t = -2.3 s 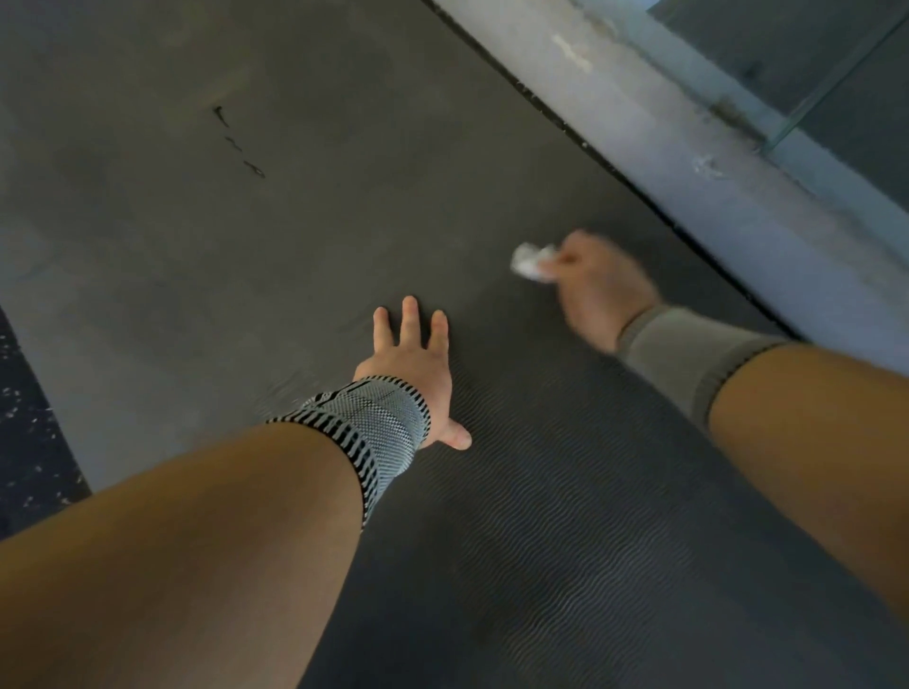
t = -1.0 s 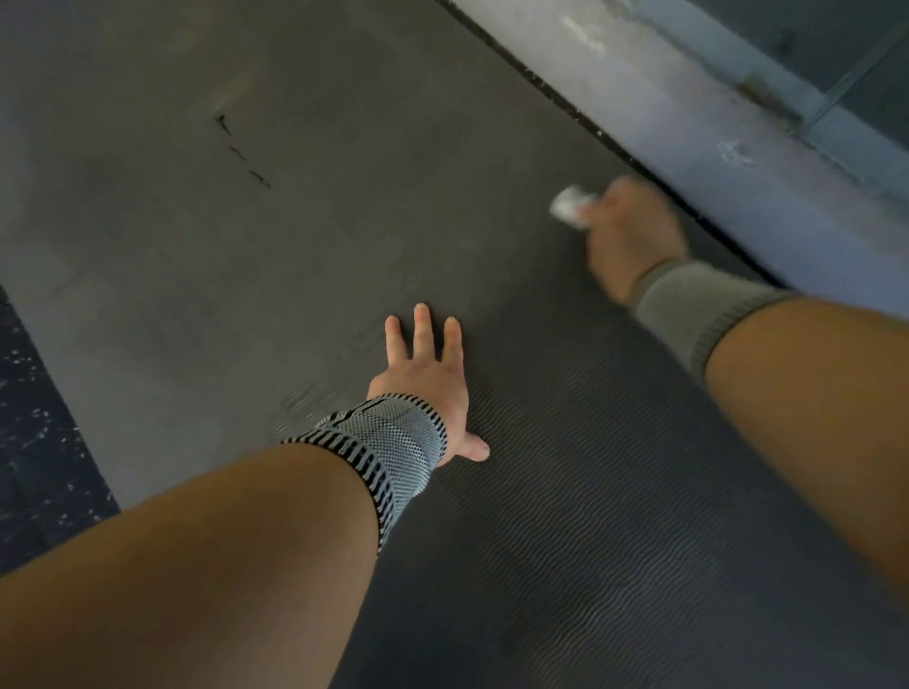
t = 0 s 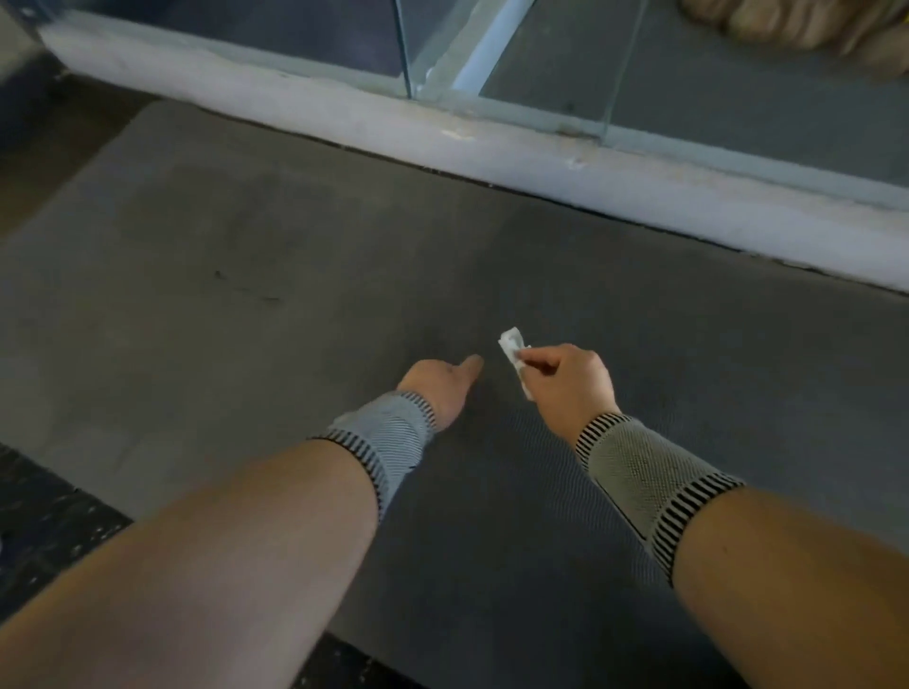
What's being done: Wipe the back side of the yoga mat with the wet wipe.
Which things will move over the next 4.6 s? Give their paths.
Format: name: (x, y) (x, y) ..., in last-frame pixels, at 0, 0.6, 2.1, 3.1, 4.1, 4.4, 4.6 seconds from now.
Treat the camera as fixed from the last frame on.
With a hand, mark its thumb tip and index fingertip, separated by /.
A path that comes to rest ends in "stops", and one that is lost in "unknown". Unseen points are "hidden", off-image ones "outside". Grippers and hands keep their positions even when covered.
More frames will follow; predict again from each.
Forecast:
white wet wipe: (516, 355) (440, 395) (434, 375) (408, 374) (430, 384) (429, 400) (432, 387)
left hand: (476, 356)/(462, 386) (449, 398)/(445, 403) (433, 375)/(434, 392) (351, 329)/(423, 353) (411, 367)/(428, 354) (410, 361)/(413, 345) (392, 351)/(388, 337)
right hand: (521, 362)/(513, 350) (459, 385)/(454, 401) (429, 396)/(434, 391) (397, 411)/(430, 353) (431, 356)/(438, 374) (432, 372)/(440, 383) (448, 357)/(458, 359)

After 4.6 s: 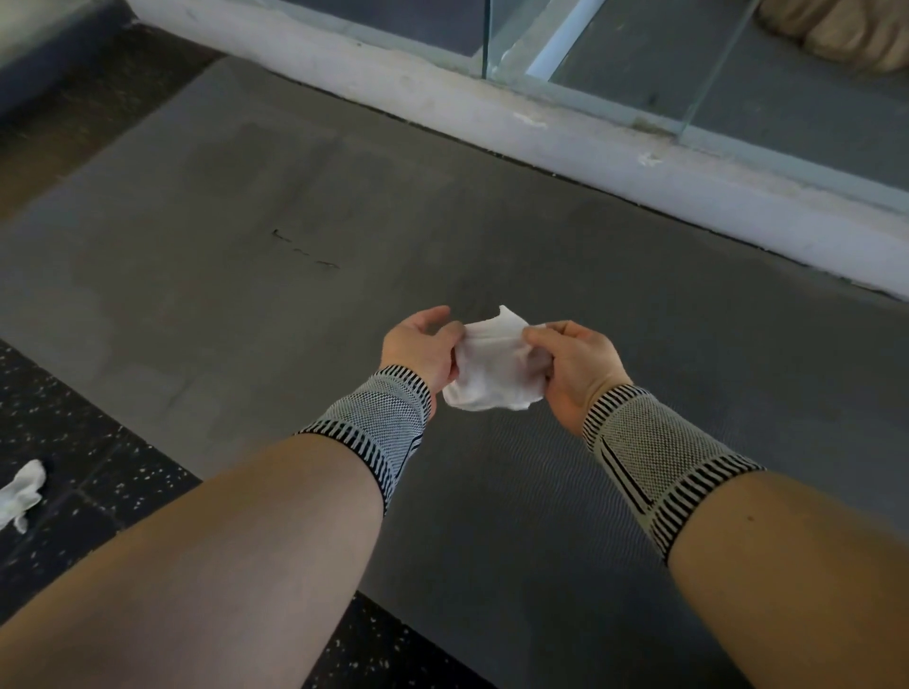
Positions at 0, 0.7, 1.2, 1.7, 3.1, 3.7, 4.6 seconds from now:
white wet wipe: (496, 364) (495, 337) (530, 306) (478, 335) (506, 348) (495, 338) (494, 346)
left hand: (458, 324)/(453, 310) (445, 306)/(448, 312) (423, 275)/(431, 308) (471, 313)/(477, 328) (475, 333)/(472, 335) (460, 336)/(465, 315) (476, 345)/(489, 347)
right hand: (518, 335)/(530, 337) (538, 346)/(531, 341) (579, 276)/(576, 286) (540, 321)/(534, 336) (539, 300)/(559, 280) (520, 337)/(521, 334) (501, 324)/(501, 322)

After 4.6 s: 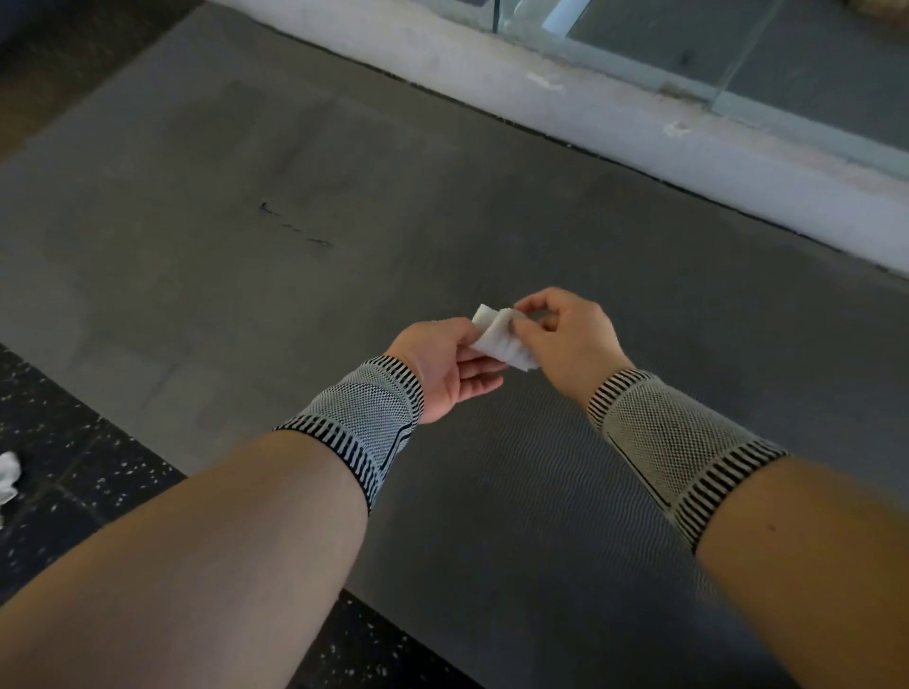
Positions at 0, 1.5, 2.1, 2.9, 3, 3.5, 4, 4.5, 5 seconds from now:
white wet wipe: (503, 338) (385, 490) (417, 432) (350, 483) (306, 574) (373, 451) (434, 375) (388, 464) (458, 379)
left hand: (483, 337)/(497, 339) (367, 464)/(383, 419) (329, 484)/(337, 440) (296, 486)/(331, 439) (302, 486)/(331, 434) (297, 501)/(332, 442) (339, 450)/(347, 402) (374, 438)/(372, 386) (381, 433)/(382, 382)
right hand: (512, 314)/(512, 312) (417, 520)/(403, 515) (431, 443)/(420, 438) (367, 488)/(361, 487) (325, 582)/(321, 581) (394, 457)/(386, 460) (452, 393)/(437, 380) (416, 477)/(395, 471) (488, 388)/(469, 382)

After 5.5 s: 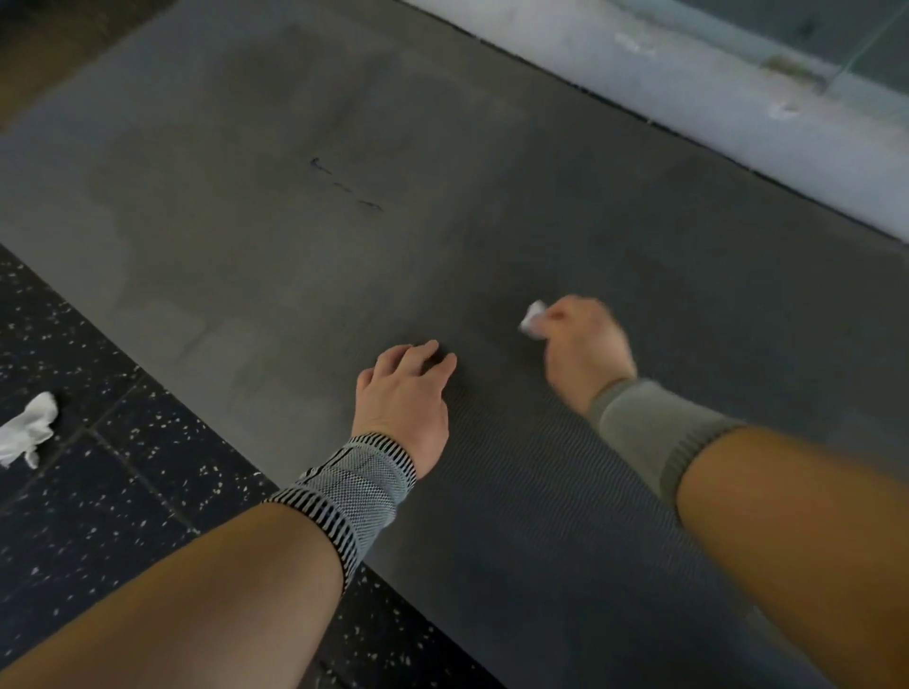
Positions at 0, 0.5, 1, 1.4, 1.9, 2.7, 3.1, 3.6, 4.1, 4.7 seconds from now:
white wet wipe: (534, 320) (480, 382) (532, 311) (583, 275) (578, 246) (621, 147) (634, 134) (588, 213) (652, 177) (555, 196)
left hand: (438, 388)/(448, 344) (455, 387)/(463, 327) (457, 361)/(470, 329) (478, 343)/(488, 304) (504, 270)/(524, 228) (541, 254)/(563, 202) (539, 253)/(562, 206) (535, 255)/(561, 203) (533, 255)/(562, 205) (538, 239)/(520, 185)
right hand: (555, 341)/(535, 328) (509, 406)/(486, 398) (563, 322)/(543, 317) (608, 293)/(591, 284) (596, 267)/(579, 256) (639, 144)/(631, 135) (648, 140)/(642, 136) (608, 202)/(596, 210) (673, 179)/(665, 177) (571, 200)/(557, 204)

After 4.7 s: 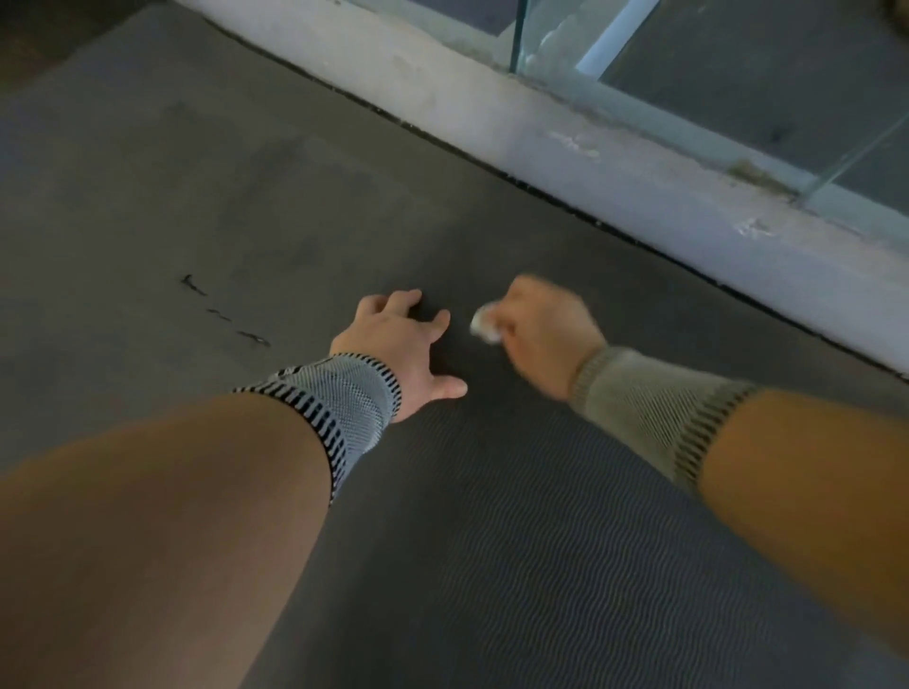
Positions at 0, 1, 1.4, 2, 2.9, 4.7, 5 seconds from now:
white wet wipe: (486, 322) (537, 216) (502, 211) (507, 208) (493, 353) (410, 327) (334, 413)
left hand: (466, 379)/(447, 303) (465, 380)/(447, 303) (465, 381)/(447, 305) (466, 381)/(448, 304) (397, 422)/(374, 347) (364, 503)/(344, 372) (357, 505)/(300, 382)
right hand: (505, 329)/(490, 330) (556, 223)/(549, 212) (520, 216)/(511, 210) (533, 215)/(510, 217) (511, 361)/(510, 346) (430, 325)/(426, 315) (342, 427)/(350, 422)

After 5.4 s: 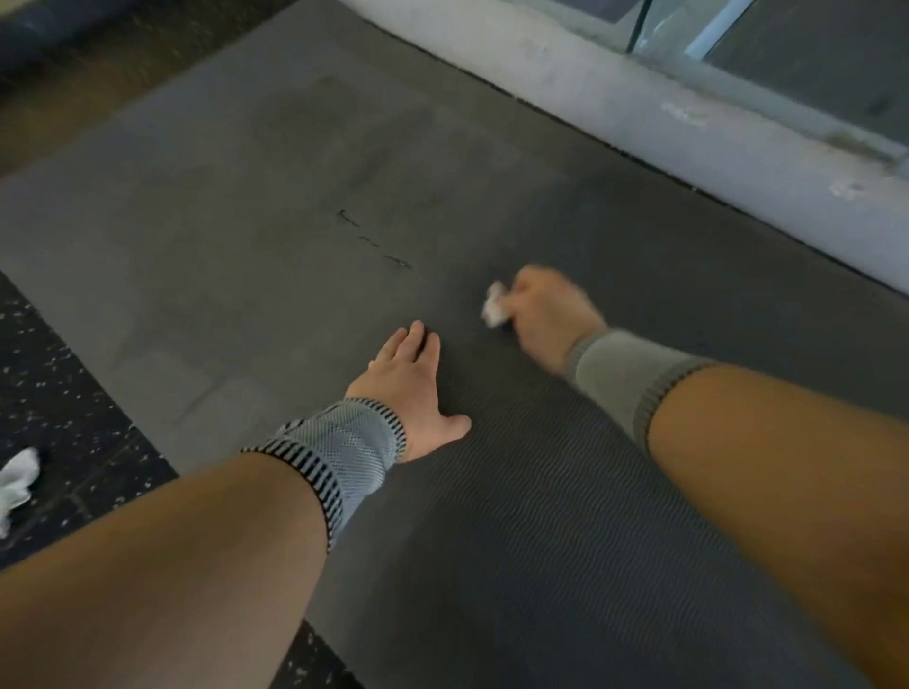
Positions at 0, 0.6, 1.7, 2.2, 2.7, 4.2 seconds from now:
white wet wipe: (496, 304) (446, 427) (370, 498) (447, 344) (366, 417) (435, 560)
left hand: (467, 416)/(430, 322) (460, 444)/(409, 348) (326, 499)/(332, 436) (273, 504)/(280, 448) (247, 524)/(254, 460) (284, 610)/(325, 503)
right hand: (517, 307)/(501, 306) (469, 449)/(454, 443) (395, 492)/(385, 502) (456, 359)/(445, 353) (386, 428)/(378, 422) (438, 570)/(442, 567)

